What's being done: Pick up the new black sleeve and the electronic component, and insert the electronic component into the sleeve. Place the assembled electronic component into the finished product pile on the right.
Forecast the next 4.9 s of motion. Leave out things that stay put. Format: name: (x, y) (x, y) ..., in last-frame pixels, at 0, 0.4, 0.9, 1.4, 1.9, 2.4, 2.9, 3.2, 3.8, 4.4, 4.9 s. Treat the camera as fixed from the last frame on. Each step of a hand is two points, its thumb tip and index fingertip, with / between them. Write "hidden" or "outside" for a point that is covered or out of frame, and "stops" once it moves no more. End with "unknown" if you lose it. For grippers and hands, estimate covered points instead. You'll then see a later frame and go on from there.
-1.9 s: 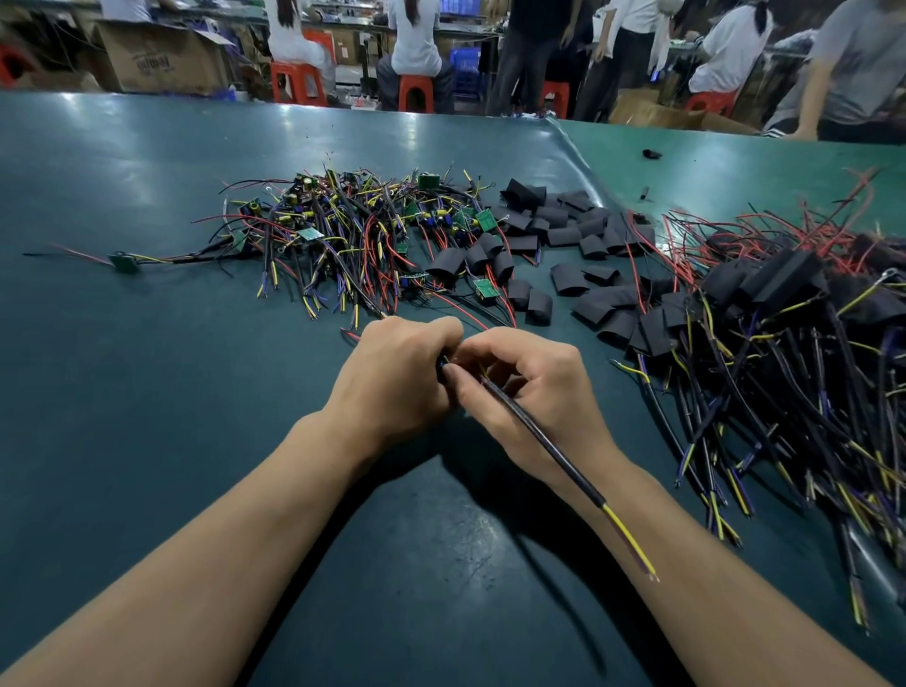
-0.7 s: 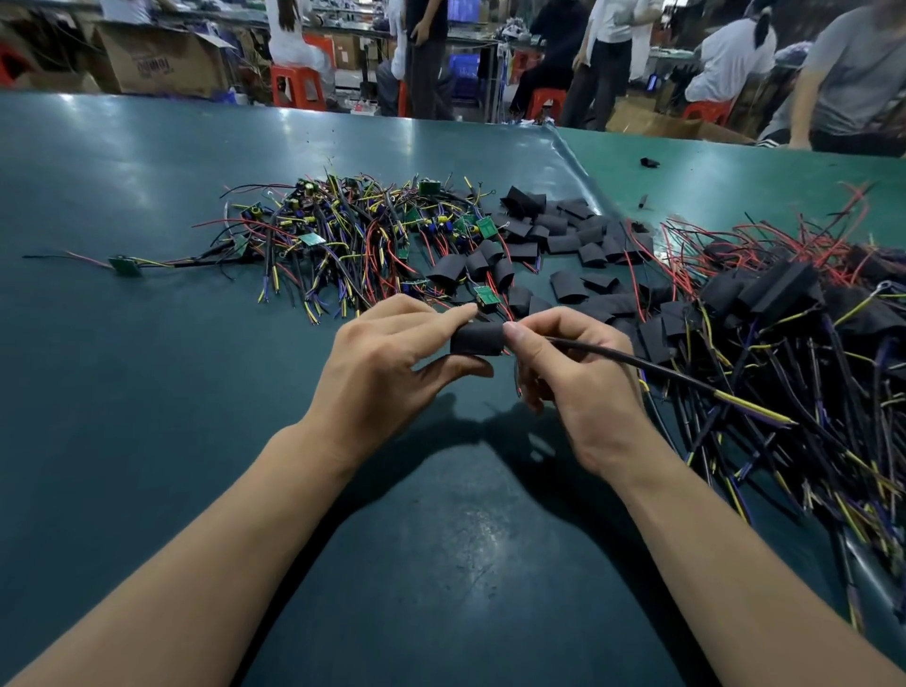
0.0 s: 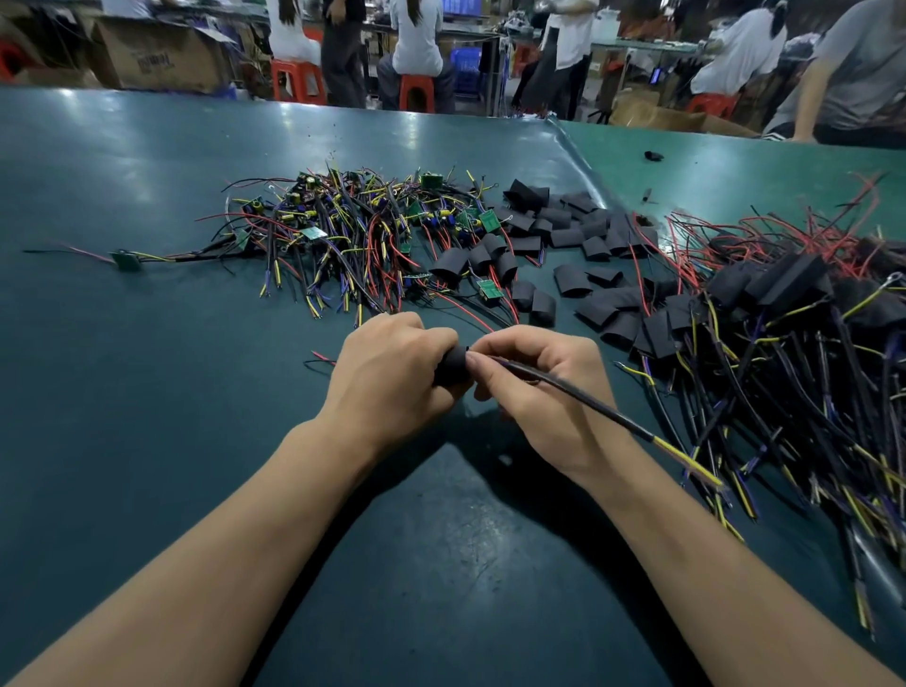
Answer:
black sleeve: (452, 367) (445, 364) (457, 355) (589, 262) (634, 303) hidden hidden hidden hidden hidden hidden
wired circuit board: (498, 363) (504, 358) (505, 349) (639, 280) (670, 330) hidden hidden hidden hidden hidden hidden
wired circuit board: hidden hidden hidden hidden hidden hidden (518, 329) (517, 341) (613, 295) (624, 295) (628, 301)
left hand: (461, 369)/(431, 375) (453, 367)/(428, 365) (455, 364)/(436, 358) (458, 321)/(431, 273) (409, 327)/(385, 298) (379, 312)/(368, 315) (467, 333)/(489, 337) (498, 361)/(514, 309) (454, 328)/(454, 330) (457, 248)/(454, 241) (455, 276)/(448, 262)
right hand: (465, 361)/(465, 365) (458, 351)/(468, 345) (490, 317)/(478, 350) (616, 248)/(611, 274) (570, 292)/(569, 296) (516, 338)/(524, 320) (493, 348)/(534, 267) (564, 290)/(557, 289) (626, 272)/(628, 279) (655, 275)/(652, 295) (615, 277)/(630, 296)

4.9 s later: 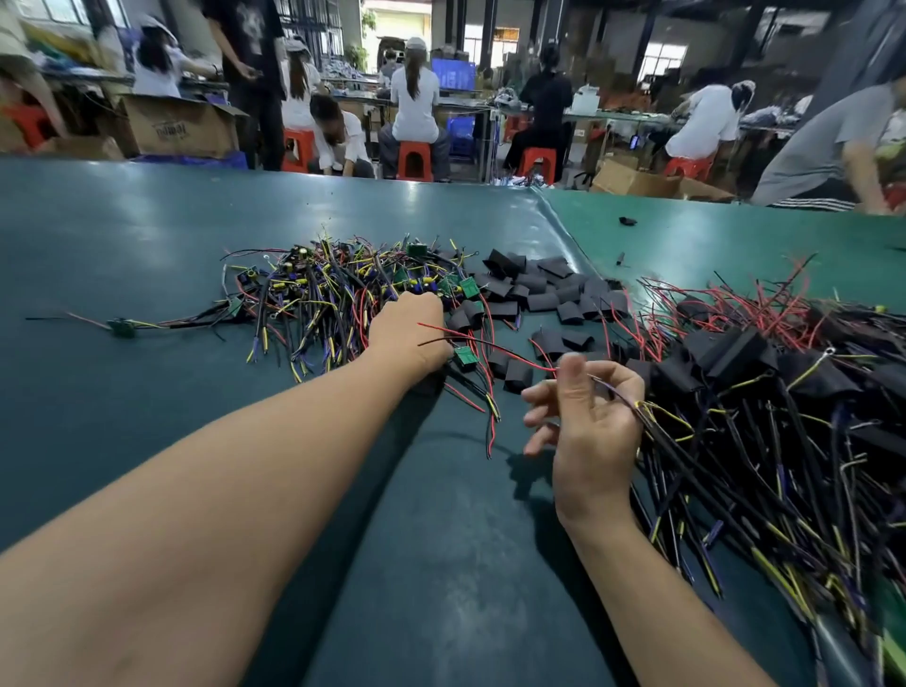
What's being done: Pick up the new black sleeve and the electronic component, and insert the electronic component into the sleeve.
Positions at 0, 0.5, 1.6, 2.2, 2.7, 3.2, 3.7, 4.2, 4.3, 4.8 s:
black sleeve: hidden (363, 398) (362, 397) (362, 399) (374, 405) (402, 438) (400, 427) (419, 430) stops
wired circuit board: (583, 377) (538, 387) (541, 401) (540, 400) (543, 395) (541, 396) (534, 407) (460, 415) (461, 415) (487, 418)
left hand: (434, 342)/(426, 329) (368, 412)/(371, 364) (367, 417)/(366, 360) (368, 418)/(370, 360) (372, 428)/(390, 370) (399, 457)/(427, 393) (395, 449)/(419, 388) (417, 452)/(442, 397) (419, 451)/(443, 398) (424, 442)/(443, 394)
right hand: (569, 355)/(587, 371) (503, 395)/(520, 397) (501, 389)/(501, 398) (500, 393)/(500, 403) (503, 390)/(505, 391) (544, 379)/(513, 389) (531, 385)/(507, 401) (456, 418)/(457, 404) (455, 417)/(455, 405) (449, 415)/(437, 378)

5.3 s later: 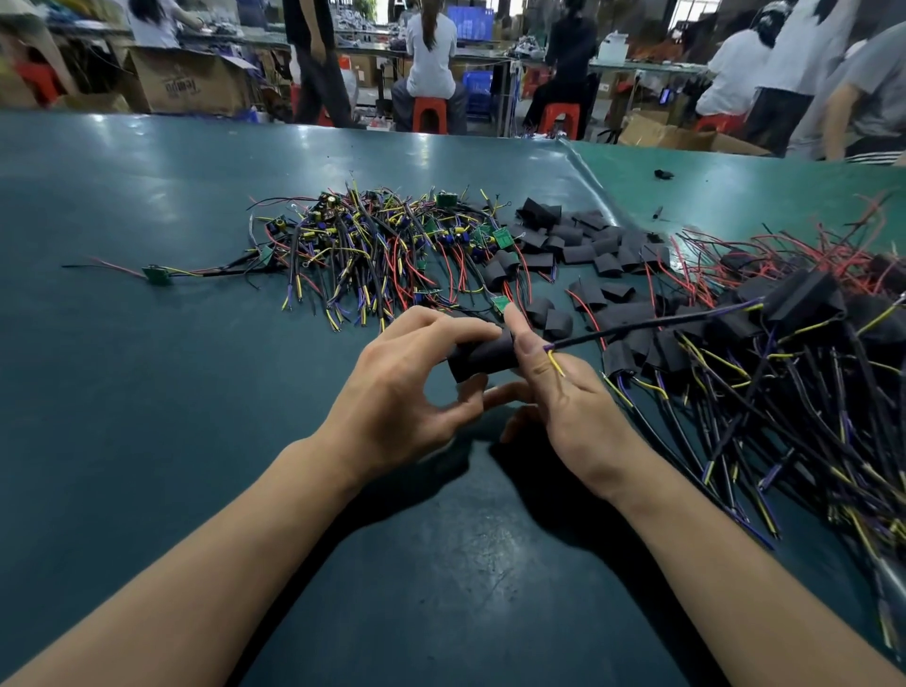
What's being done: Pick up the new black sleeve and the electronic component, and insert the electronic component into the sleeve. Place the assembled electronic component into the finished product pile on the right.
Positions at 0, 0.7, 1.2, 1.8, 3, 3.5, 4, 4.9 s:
wired circuit board: hidden hidden hidden (368, 296) (473, 341) (439, 314) (407, 307) (475, 369)
left hand: (479, 372)/(492, 324) (483, 368)/(487, 324) (452, 365)/(446, 333) (368, 331)/(371, 319) (470, 367)/(455, 326) (428, 311)/(430, 296) (396, 284)/(398, 297) (475, 342)/(495, 316)
right hand: (511, 323)/(464, 325) (507, 342)/(472, 367) (649, 297)/(627, 288) (570, 334)/(557, 327) (603, 306)/(607, 291) (548, 310)/(541, 304) (573, 291)/(503, 318) (510, 344)/(513, 338)

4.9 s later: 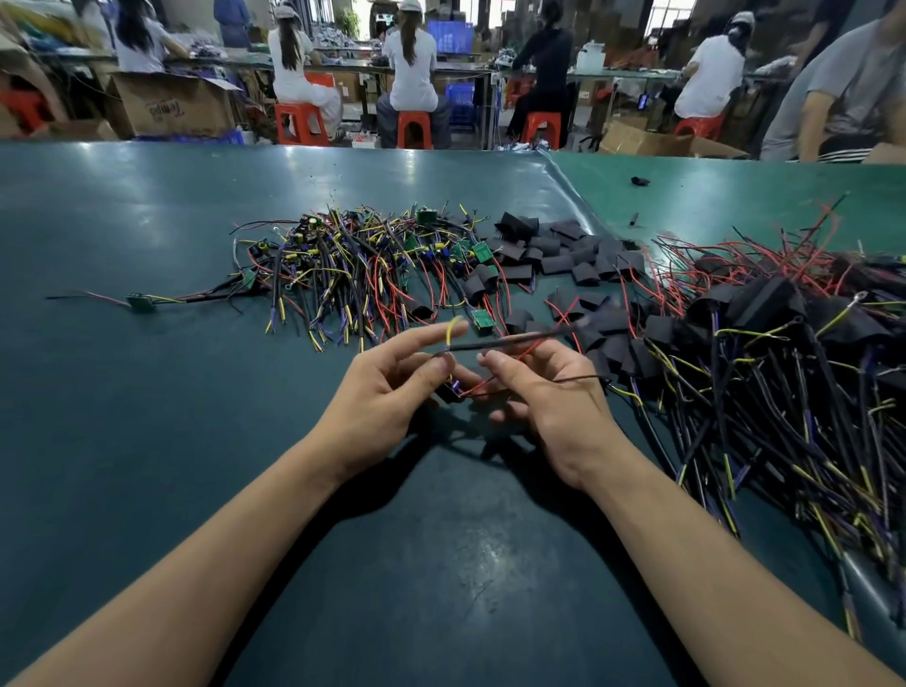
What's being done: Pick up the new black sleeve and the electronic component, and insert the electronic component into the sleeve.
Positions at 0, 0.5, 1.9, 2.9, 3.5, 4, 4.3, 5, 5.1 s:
black sleeve: (474, 381) (474, 381) hidden (453, 395) (425, 354) (425, 344) (431, 352) (412, 336) (413, 337)
wired circuit board: (452, 385) (371, 358) (442, 397) (551, 357) (603, 340) (612, 339) (624, 337) (593, 343) (590, 347)
left hand: (450, 359)/(468, 333) (367, 313)/(382, 301) (464, 365)/(468, 396) (455, 401)/(451, 375) (432, 367)/(426, 340) (429, 358)/(420, 336) (435, 365)/(426, 345) (421, 346)/(406, 327) (420, 349)/(408, 330)
right hand: (485, 359)/(487, 353) (539, 327)/(534, 336) (454, 393)/(450, 358) (518, 356)/(525, 344) (559, 334)/(572, 324) (565, 328)/(575, 324) (580, 324)/(590, 318) (544, 338)/(558, 334) (542, 342)/(553, 336)

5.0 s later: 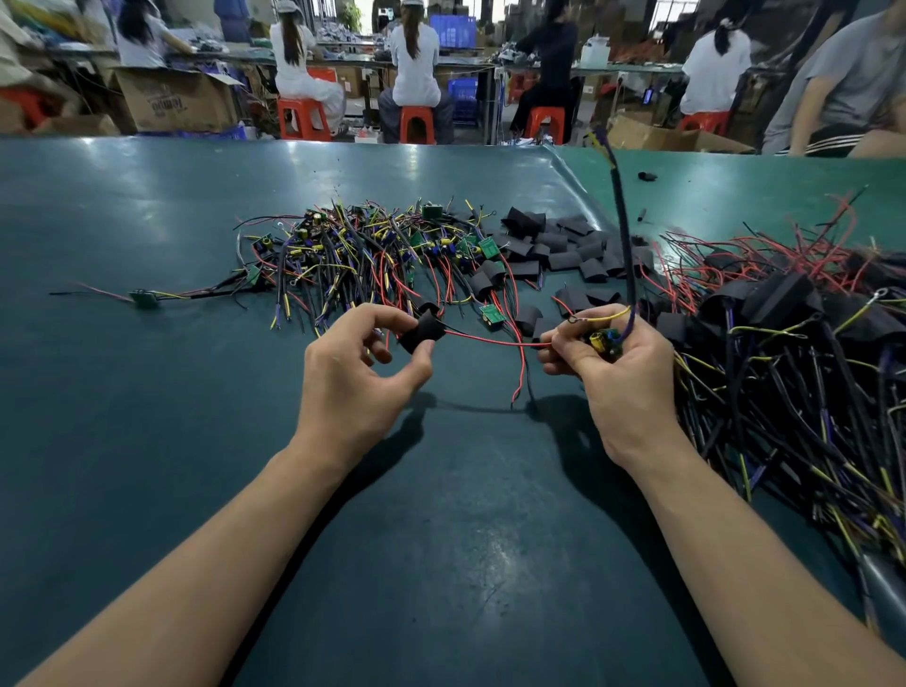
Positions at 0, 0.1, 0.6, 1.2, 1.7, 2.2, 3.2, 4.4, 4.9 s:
black sleeve: (420, 333) (422, 334) (465, 385) (468, 374) (465, 369) (465, 364) (452, 380) (438, 390) (438, 390)
wired circuit board: (604, 340) (601, 344) (551, 355) (500, 361) (492, 356) (493, 357) (485, 365) (452, 384) (453, 390)
left hand: (429, 343)/(415, 324) (428, 346)/(416, 327) (465, 399)/(464, 366) (467, 385)/(469, 356) (460, 376)/(464, 351) (466, 376)/(464, 352) (476, 384)/(472, 354) (479, 387)/(459, 353) (482, 406)/(472, 353)
right hand: (555, 335)/(569, 331) (552, 339)/(564, 333) (554, 325)/(538, 340) (516, 351)/(512, 343) (502, 360)/(508, 347) (505, 366)/(501, 349) (483, 366)/(476, 368) (452, 393)/(457, 342) (442, 410)/(450, 349)

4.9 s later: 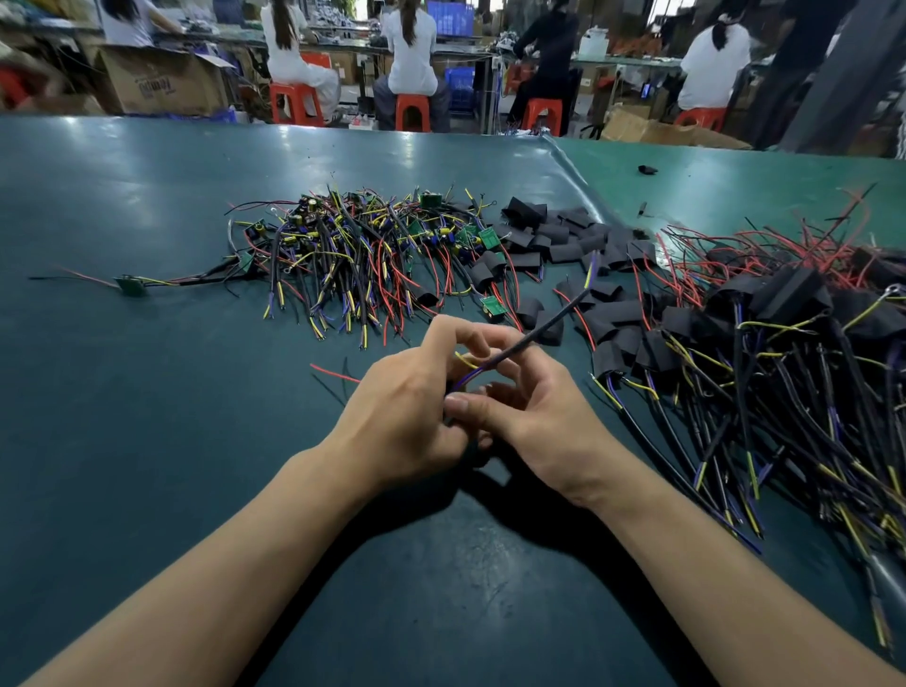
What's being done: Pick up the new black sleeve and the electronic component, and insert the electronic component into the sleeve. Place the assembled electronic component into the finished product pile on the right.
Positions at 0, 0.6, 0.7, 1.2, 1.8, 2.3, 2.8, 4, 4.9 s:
black sleeve: (440, 384) (440, 384) (435, 381) (437, 380) (440, 408) (438, 412) hidden hidden hidden
wired circuit board: (493, 306) (493, 306) (493, 306) (493, 306) (493, 306) (493, 306) (493, 306) (493, 306) (488, 348)
left hand: (485, 401)/(476, 345) (495, 404)/(474, 278) (484, 393)/(464, 290) (457, 386)/(451, 372) (467, 405)/(444, 406) (455, 410)/(444, 410) (462, 407)/(466, 386) (420, 329)/(412, 331) (413, 344)/(398, 363)
right hand: (444, 404)/(453, 341) (486, 345)/(478, 337) (493, 349)/(490, 344) (495, 359)/(502, 342) (443, 407)/(483, 370) (431, 403)/(478, 387) (437, 393)/(490, 398) (569, 316)/(550, 335) (520, 425)/(521, 422)

